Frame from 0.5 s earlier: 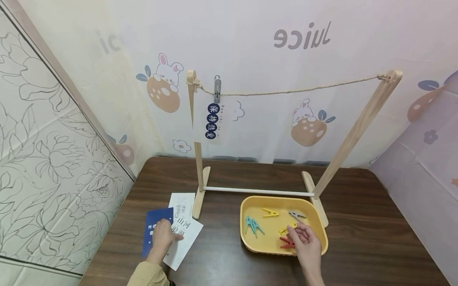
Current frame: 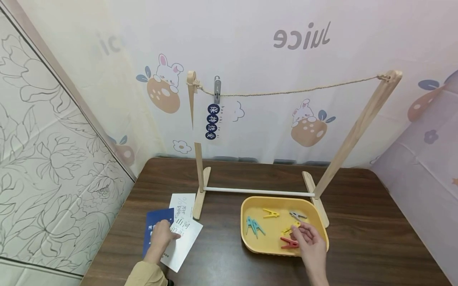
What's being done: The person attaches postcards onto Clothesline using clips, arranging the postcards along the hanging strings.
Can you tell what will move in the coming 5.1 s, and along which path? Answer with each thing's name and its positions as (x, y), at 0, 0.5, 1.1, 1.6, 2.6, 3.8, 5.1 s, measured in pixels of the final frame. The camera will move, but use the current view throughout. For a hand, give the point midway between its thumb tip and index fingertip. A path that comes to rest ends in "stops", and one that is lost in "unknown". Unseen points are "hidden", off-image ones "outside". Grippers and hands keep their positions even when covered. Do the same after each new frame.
white postcard with black Chinese characters: (180, 242) (180, 244) (184, 241) (201, 231) (234, 196) (255, 149) (258, 128)
yellow clothespin: (291, 229) (294, 225) (296, 208) (293, 192) (285, 141) (273, 93) (264, 80)
left hand: (180, 237) (177, 235) (184, 232) (198, 226) (228, 195) (247, 148) (250, 125)
right hand: (304, 227) (308, 225) (310, 211) (308, 195) (297, 143) (284, 90) (273, 72)

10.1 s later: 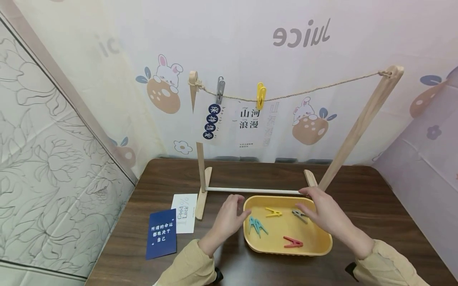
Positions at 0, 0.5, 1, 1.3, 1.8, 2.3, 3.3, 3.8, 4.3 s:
left hand: (254, 206) (252, 219) (253, 226) stops
right hand: (306, 200) (307, 210) (307, 215) (309, 215) (308, 217) (310, 220) (312, 222) (312, 227) (311, 220)

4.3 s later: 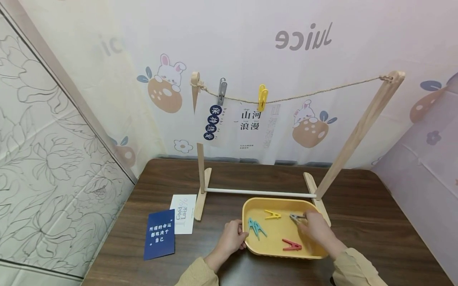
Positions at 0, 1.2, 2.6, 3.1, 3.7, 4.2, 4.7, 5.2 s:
gray clothespin: (298, 218) (299, 215) (302, 229) (305, 230) (306, 233) (305, 233) (307, 232) (312, 221)
left hand: (253, 230) (243, 226) (171, 227) (163, 233) (161, 235) (159, 238) (154, 237) (152, 233)
right hand: (311, 223) (308, 216) (315, 230) (317, 232) (318, 234) (317, 234) (320, 234) (326, 224)

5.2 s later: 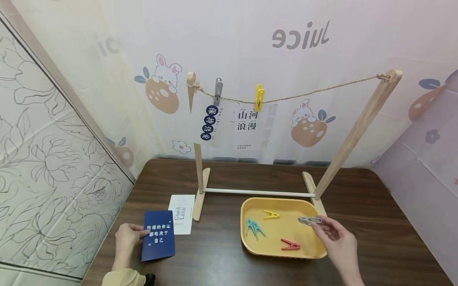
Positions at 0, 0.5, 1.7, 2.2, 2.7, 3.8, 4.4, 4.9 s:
gray clothespin: (311, 221) (315, 205) (318, 164) (319, 137) (322, 120) (317, 92) (313, 85) (314, 78)
dark blue postcard with white text: (158, 235) (162, 227) (212, 205) (234, 194) (254, 181) (282, 155) (292, 143) (297, 134)
left hand: (151, 234) (154, 226) (204, 209) (227, 196) (246, 183) (275, 156) (286, 143) (291, 134)
right hand: (325, 224) (329, 208) (329, 160) (331, 138) (333, 119) (330, 87) (326, 78) (327, 71)

